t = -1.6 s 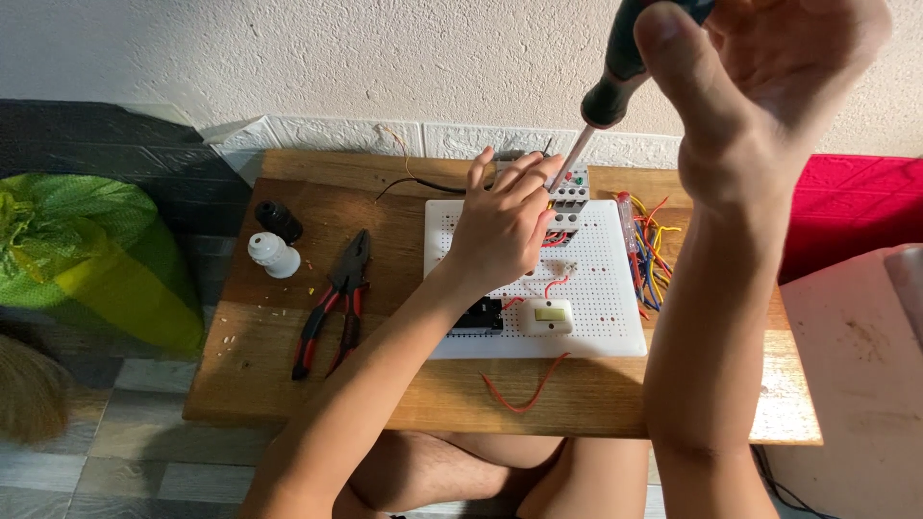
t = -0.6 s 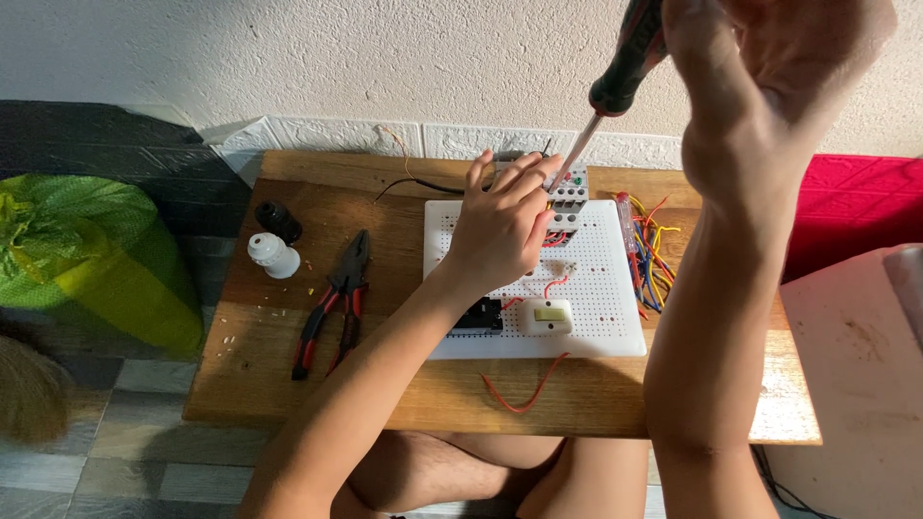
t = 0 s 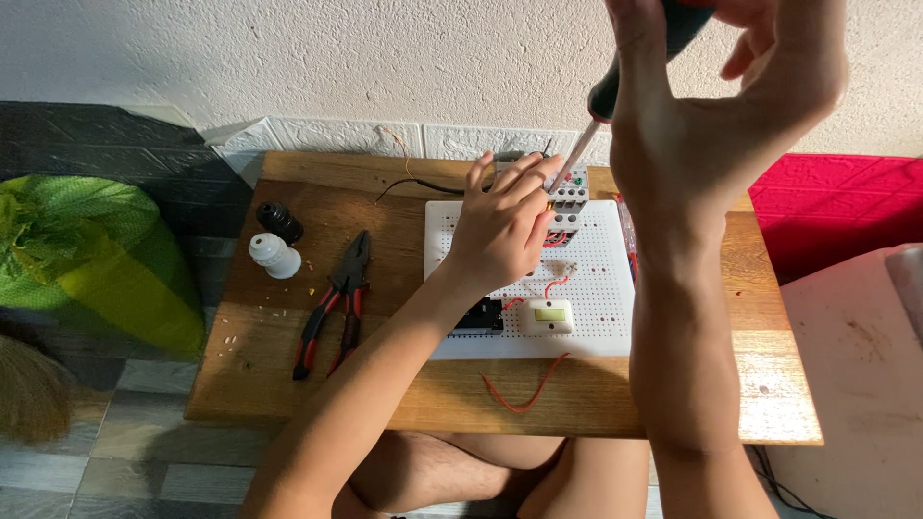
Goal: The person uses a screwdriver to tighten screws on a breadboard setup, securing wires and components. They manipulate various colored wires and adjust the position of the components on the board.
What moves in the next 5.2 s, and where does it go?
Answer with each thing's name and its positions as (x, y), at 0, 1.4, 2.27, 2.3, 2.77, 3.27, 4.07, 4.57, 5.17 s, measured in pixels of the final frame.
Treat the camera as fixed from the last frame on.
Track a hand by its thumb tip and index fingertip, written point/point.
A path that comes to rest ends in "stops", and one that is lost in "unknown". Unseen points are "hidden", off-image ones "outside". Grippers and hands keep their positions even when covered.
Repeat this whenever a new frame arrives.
right hand: outside (657, 18)/outside (666, 0)/outside outside outside/(667, 7) outside outside outside (646, 32)/outside

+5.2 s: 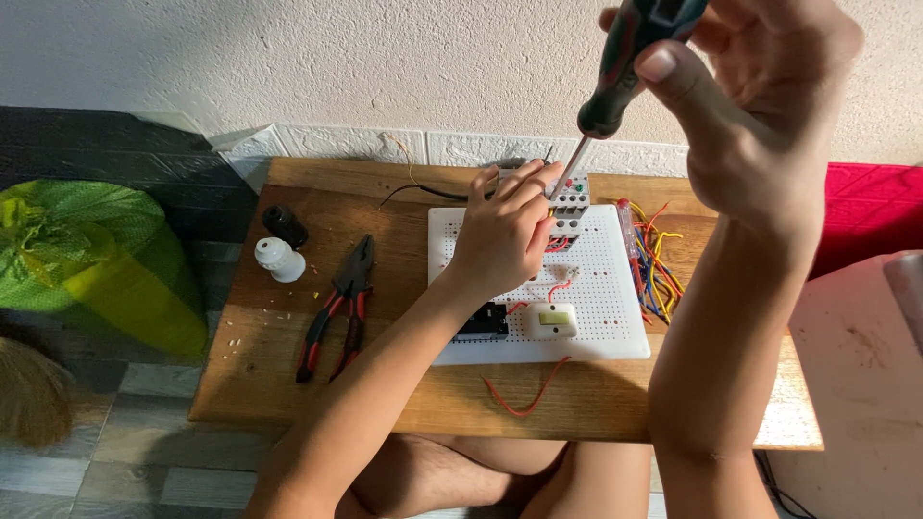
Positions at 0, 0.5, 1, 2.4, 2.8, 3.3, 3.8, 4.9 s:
right hand: (643, 46)/(672, 5) (610, 10)/(643, 21) (632, 29)/outside (639, 6)/(695, 3) (610, 3)/outside (634, 25)/outside (613, 7)/outside (637, 19)/outside

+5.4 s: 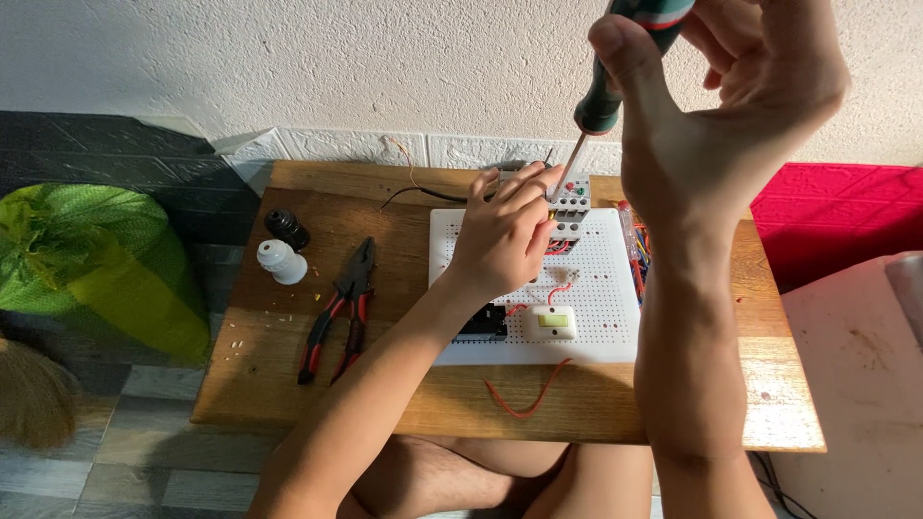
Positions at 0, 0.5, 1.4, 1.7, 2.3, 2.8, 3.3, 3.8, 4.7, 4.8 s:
right hand: (610, 15)/(661, 15) (646, 51)/outside (613, 17)/outside (601, 21)/(627, 20) (613, 26)/(642, 23) (607, 24)/(629, 22) (598, 28)/(621, 21) (610, 39)/(680, 19) (601, 37)/(649, 8) (601, 39)/(653, 18)

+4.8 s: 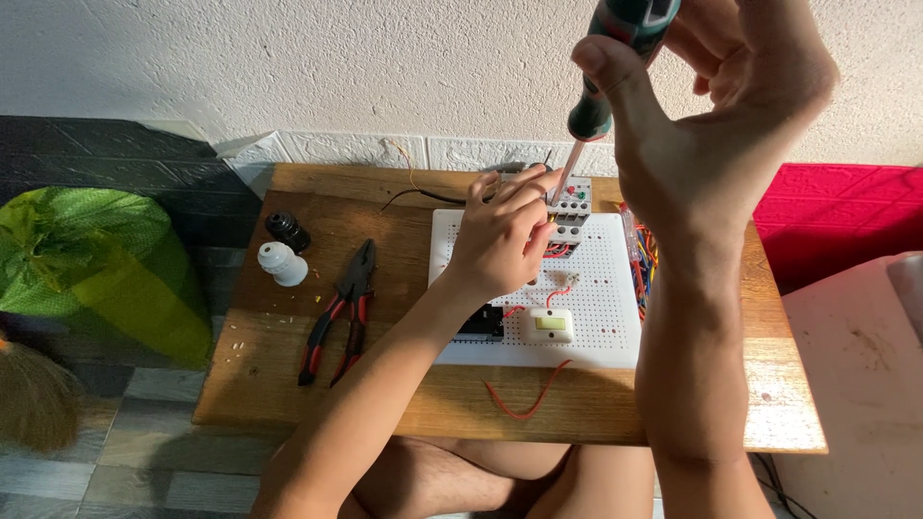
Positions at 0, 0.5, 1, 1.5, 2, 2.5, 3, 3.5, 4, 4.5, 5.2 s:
green-handled screwdriver: (594, 107) (596, 94) (570, 147) (459, 140) (445, 134) (462, 148) (512, 198) (524, 237) (499, 221) (482, 180) (465, 203)
yellow wire: (552, 218) (547, 220) (503, 260) (503, 260) (503, 260) (524, 247) (541, 243) (582, 242) (550, 245) (554, 248) (547, 252)
left hand: (545, 219)/(534, 234) (553, 225)/(534, 236) (500, 211)/(548, 212) (464, 184)/(504, 184) (442, 162)/(497, 165) (457, 172)/(512, 181) (510, 227)/(508, 236) (530, 333)/(500, 279) (504, 305)/(475, 271) (471, 205)/(467, 250) (447, 223)/(502, 197)
right hand: (594, 41)/(644, 19) (627, 3)/(651, 13) (593, 31)/(625, 13) (500, 92)/(522, 54) (494, 285)/(467, 282) (495, 284)/(487, 291) (515, 274)/(504, 277) (576, 237)/(564, 239) (540, 296)/(524, 293) (517, 306)/(516, 303) (513, 310)/(510, 302)

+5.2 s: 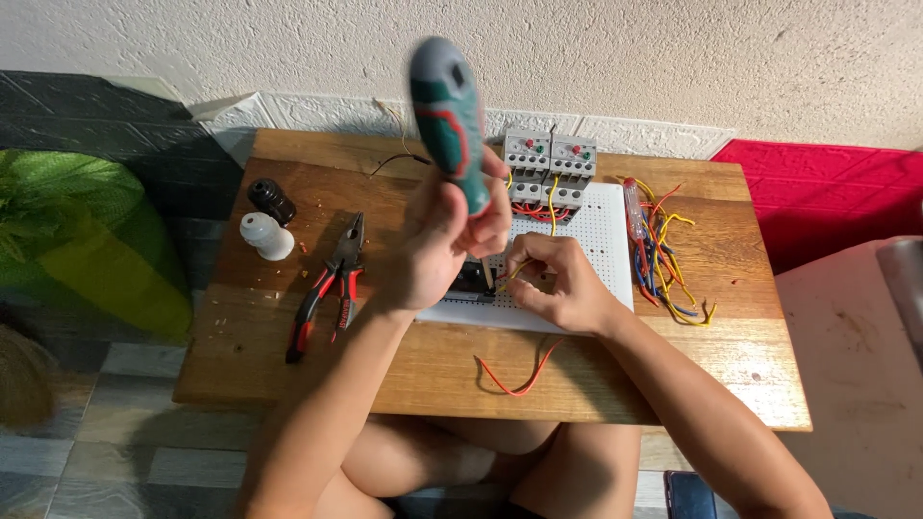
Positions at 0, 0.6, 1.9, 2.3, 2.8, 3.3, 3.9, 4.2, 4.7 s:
green-handled screwdriver: (466, 173) (514, 193) (517, 197) (511, 201) (515, 183) (497, 178) (536, 199) (530, 197) (525, 190)
yellow wire: (554, 228) (576, 230) (560, 217) (562, 220) (568, 218) (563, 203) stops
left hand: (447, 194)/(505, 167) (539, 243)/(499, 118) (586, 148)/(601, 75) (568, 121)/(551, 62) (541, 108)/(567, 53) (512, 93)/(521, 44) (565, 161)/(586, 79) (586, 146)/(591, 74) (557, 131)/(574, 67)

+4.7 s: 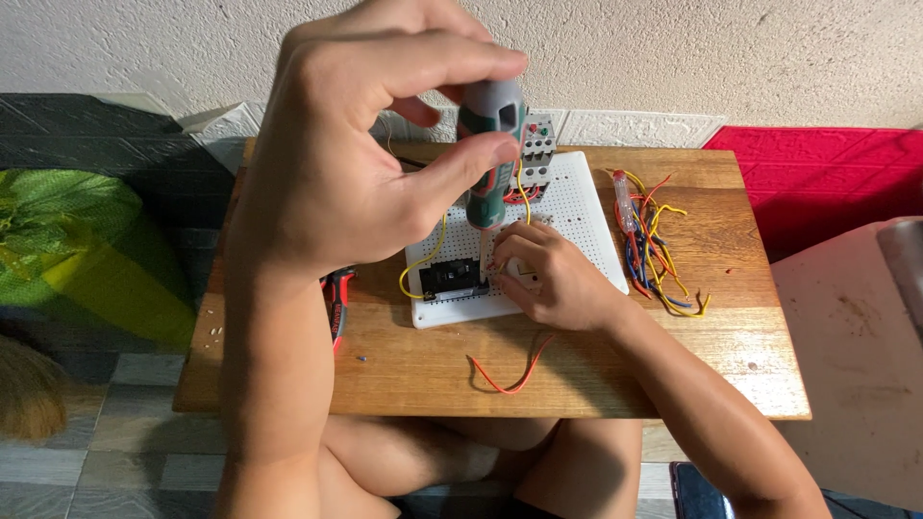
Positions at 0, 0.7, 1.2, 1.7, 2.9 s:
green-handled screwdriver: (486, 195) (488, 199) (512, 200) (510, 202) (491, 183)
left hand: (515, 134)/(524, 70) (579, 134)/(508, 75) (558, 137)/(534, 78) (590, 121)/(550, 91) (512, 103)/(507, 69)

